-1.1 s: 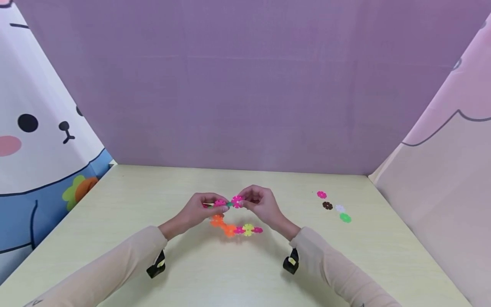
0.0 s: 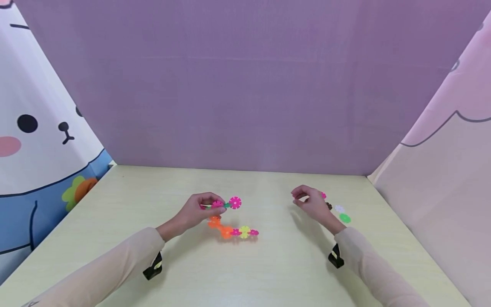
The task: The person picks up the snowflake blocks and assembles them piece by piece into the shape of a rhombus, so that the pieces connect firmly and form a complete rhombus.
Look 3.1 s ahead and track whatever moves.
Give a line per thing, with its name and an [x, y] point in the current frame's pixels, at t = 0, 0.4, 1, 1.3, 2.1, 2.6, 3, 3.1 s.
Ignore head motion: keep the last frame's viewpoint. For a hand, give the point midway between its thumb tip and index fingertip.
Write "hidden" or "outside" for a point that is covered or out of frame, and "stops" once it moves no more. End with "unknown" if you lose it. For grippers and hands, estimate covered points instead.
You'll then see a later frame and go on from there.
brown snowflake block: [329, 206] [329, 206] [329, 206] [327, 205] [326, 205] [325, 203] [312, 201] [308, 201]
right hand: [292, 198] [314, 199] [324, 206] [324, 206] [326, 204] [326, 201] [315, 199] [310, 200]

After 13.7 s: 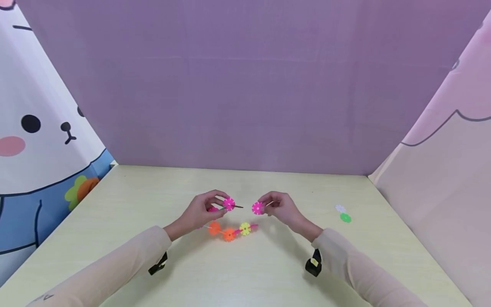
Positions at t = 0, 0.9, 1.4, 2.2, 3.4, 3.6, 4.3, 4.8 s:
pink snowflake block: [258, 208] [247, 207] [247, 206] [248, 203] [245, 204] stops
right hand: [259, 207] [249, 206] [250, 205] [249, 202] [246, 203] [246, 204] [244, 203] [258, 202]

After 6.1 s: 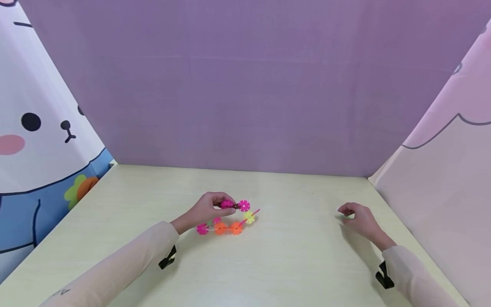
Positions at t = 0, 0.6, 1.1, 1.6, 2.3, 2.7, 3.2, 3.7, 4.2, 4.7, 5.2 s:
green snowflake block: [345, 219] [345, 219] [346, 219] [342, 218] [305, 209] [283, 206] [264, 206] [257, 205] stops
right hand: [340, 216] [344, 220] [347, 219] [344, 216] [306, 208] [284, 206] [266, 205] [257, 205] stops

